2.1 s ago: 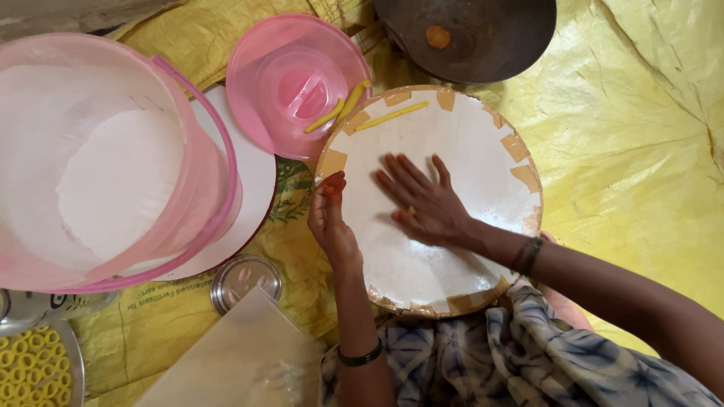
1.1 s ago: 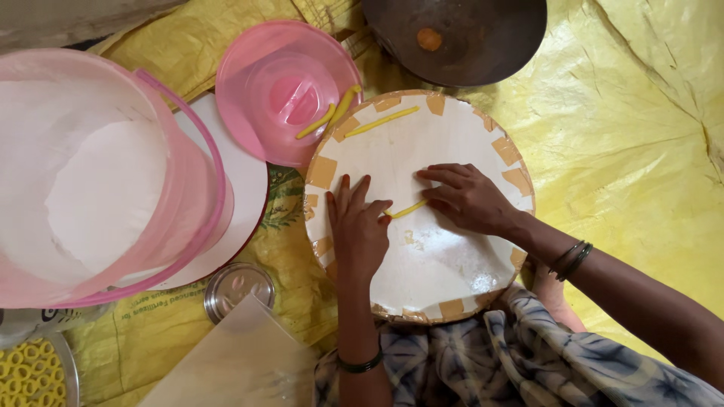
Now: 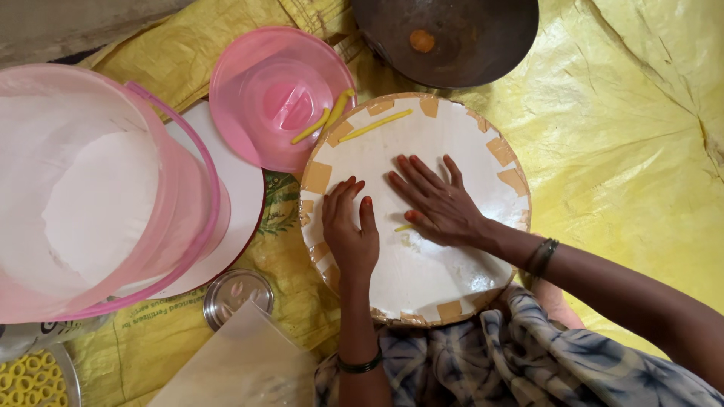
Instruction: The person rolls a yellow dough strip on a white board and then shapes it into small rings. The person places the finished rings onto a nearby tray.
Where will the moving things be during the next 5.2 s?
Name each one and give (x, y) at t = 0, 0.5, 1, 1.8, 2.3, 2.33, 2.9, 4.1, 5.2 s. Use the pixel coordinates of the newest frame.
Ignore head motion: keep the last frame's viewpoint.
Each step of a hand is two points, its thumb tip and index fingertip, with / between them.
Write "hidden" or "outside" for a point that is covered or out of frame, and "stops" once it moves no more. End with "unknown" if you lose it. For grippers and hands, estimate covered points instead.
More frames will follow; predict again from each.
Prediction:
thin yellow dough strip: (424, 222) (416, 196) (407, 177) (413, 181) (431, 205) (430, 201) (425, 192) (419, 194) (427, 212)
left hand: (367, 198)/(362, 184) (365, 198)/(357, 182) (364, 197)/(357, 184) (365, 200)/(358, 184) (361, 196)/(351, 183) (361, 197)/(351, 183) (362, 200)/(353, 184) (348, 200)/(336, 186) (330, 199)/(328, 183)
right hand: (403, 214)/(390, 172) (388, 183)/(378, 141) (376, 141)/(370, 101) (383, 144)/(373, 104) (391, 229)/(381, 185) (387, 222)/(376, 179) (389, 207)/(373, 171) (359, 211)/(345, 165) (369, 245)/(346, 206)

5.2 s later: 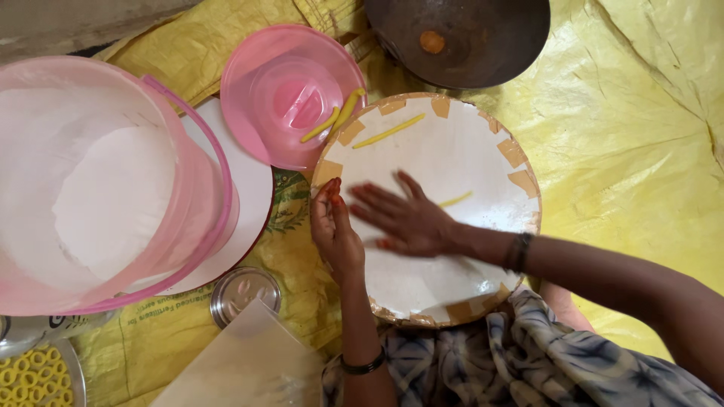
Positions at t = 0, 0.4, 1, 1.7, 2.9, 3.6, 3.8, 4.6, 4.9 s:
thin yellow dough strip: (431, 211) (421, 185) (434, 219) (438, 226) (425, 177) (426, 181) (435, 209) (440, 212) (431, 172)
short yellow dough strip: (389, 132) (389, 132) (389, 132) (389, 132) (401, 150) (404, 129) stops
right hand: (373, 243)/(351, 205) (353, 195)/(333, 159) (415, 226)/(392, 187) (417, 233)/(395, 193) (416, 135)/(410, 107) (404, 164)/(391, 124) (424, 209)/(403, 167) (431, 208)/(412, 169) (413, 130)/(404, 90)

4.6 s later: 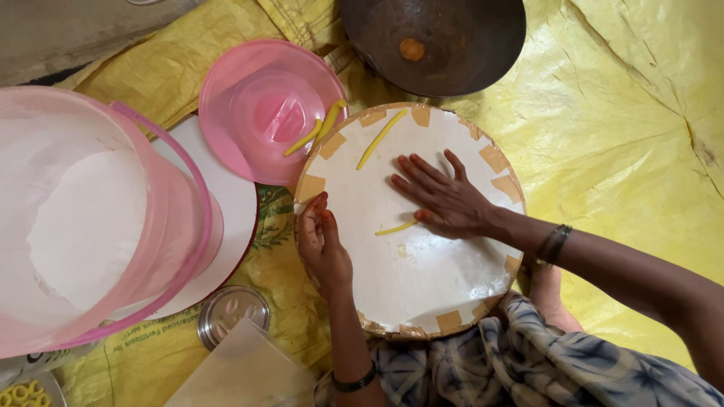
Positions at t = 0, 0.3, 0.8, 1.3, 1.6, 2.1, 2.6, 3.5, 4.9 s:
thin yellow dough strip: (422, 218) (412, 179) (425, 217) (412, 189) (426, 214) (411, 194) (417, 203) (416, 211) (412, 196)
right hand: (413, 216)/(393, 177) (391, 138)/(381, 100) (404, 229)/(384, 190) (345, 191)/(327, 153) (380, 258)/(354, 222) (343, 211)/(322, 173) (353, 226)/(331, 189) (376, 204)/(360, 166) (370, 160)/(358, 120)

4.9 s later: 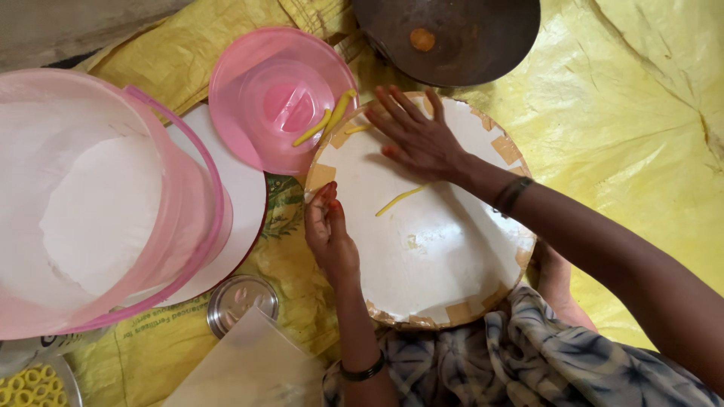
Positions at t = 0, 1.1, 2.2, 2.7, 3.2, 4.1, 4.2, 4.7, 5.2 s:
thin yellow dough strip: (422, 187) (432, 206) (432, 203) (421, 182) (424, 187) (412, 185) (411, 179) (408, 181) (390, 170)
short yellow dough strip: (369, 125) (400, 152) (394, 123) stops
left hand: (335, 202)/(330, 187) (335, 203)/(331, 189) (336, 203)/(331, 187) (335, 201)/(331, 186) (336, 203)/(330, 187) (432, 224)/(394, 192) (425, 208)/(386, 180) (423, 218)/(384, 187) (393, 143)/(352, 115)
right hand: (380, 149)/(368, 109) (429, 193)/(406, 156) (405, 199)/(384, 163) (350, 172)/(334, 132) (353, 180)/(339, 138) (448, 134)/(452, 107) (450, 134)/(452, 108) (451, 131)/(452, 106) (453, 139)/(449, 111)

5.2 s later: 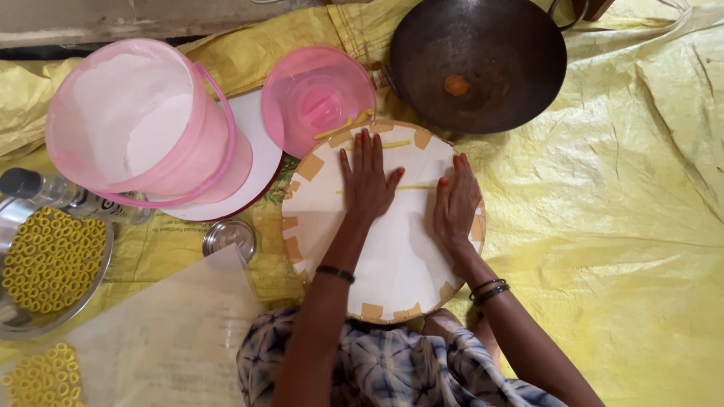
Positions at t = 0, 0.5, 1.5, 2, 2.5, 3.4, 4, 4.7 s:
thin yellow dough strip: (386, 188) (380, 206) (380, 203) (381, 235) (383, 208) (363, 222) (364, 232) (367, 227)
left hand: (401, 168)/(373, 135) (401, 206)/(370, 169) (389, 158)/(352, 130) (397, 221)/(363, 186) (328, 176)/(306, 152) (282, 200)/(281, 177) (281, 200)/(286, 179) (278, 197)/(288, 178)
right hand: (444, 178)/(457, 155) (439, 177)/(453, 152) (442, 178)/(458, 154) (443, 179)/(457, 155) (448, 178)/(465, 152) (371, 184)/(376, 148) (358, 211)/(361, 176) (357, 215)/(359, 182)

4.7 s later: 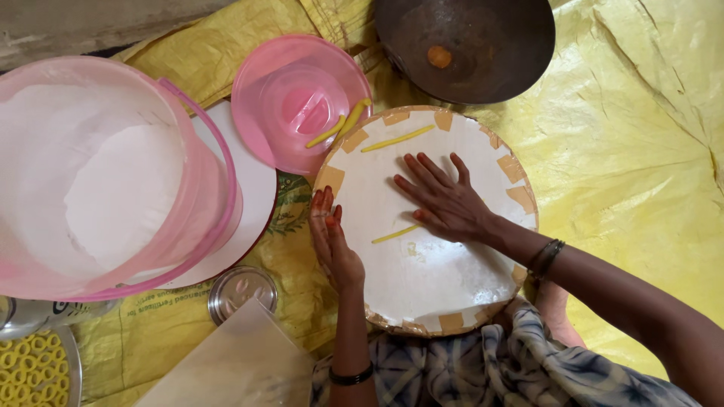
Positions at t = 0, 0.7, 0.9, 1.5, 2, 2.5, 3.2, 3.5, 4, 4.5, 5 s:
thin yellow dough strip: (427, 222) (430, 214) (425, 205) (431, 218) (423, 194) (425, 198) (424, 201) (424, 191) (422, 192) (428, 209) (427, 200)
short yellow dough strip: (398, 140) (398, 140) (398, 140) (398, 140) (398, 140) (398, 140) (398, 140) (398, 140) (398, 140) (416, 167) (409, 146)
left hand: (327, 217)/(319, 192) (325, 218)/(318, 192) (323, 221)/(316, 194) (314, 229)/(312, 198) (319, 232)/(312, 201) stops
right hand: (412, 212)/(397, 176) (375, 233)/(355, 194) (366, 211)/(350, 171) (361, 256)/(339, 216) (331, 188)/(320, 148) (331, 203)/(315, 165) (333, 211)/(317, 172) (343, 191)/(328, 152) (346, 186)/(330, 150) (417, 197)/(401, 160) (430, 169)/(423, 130)

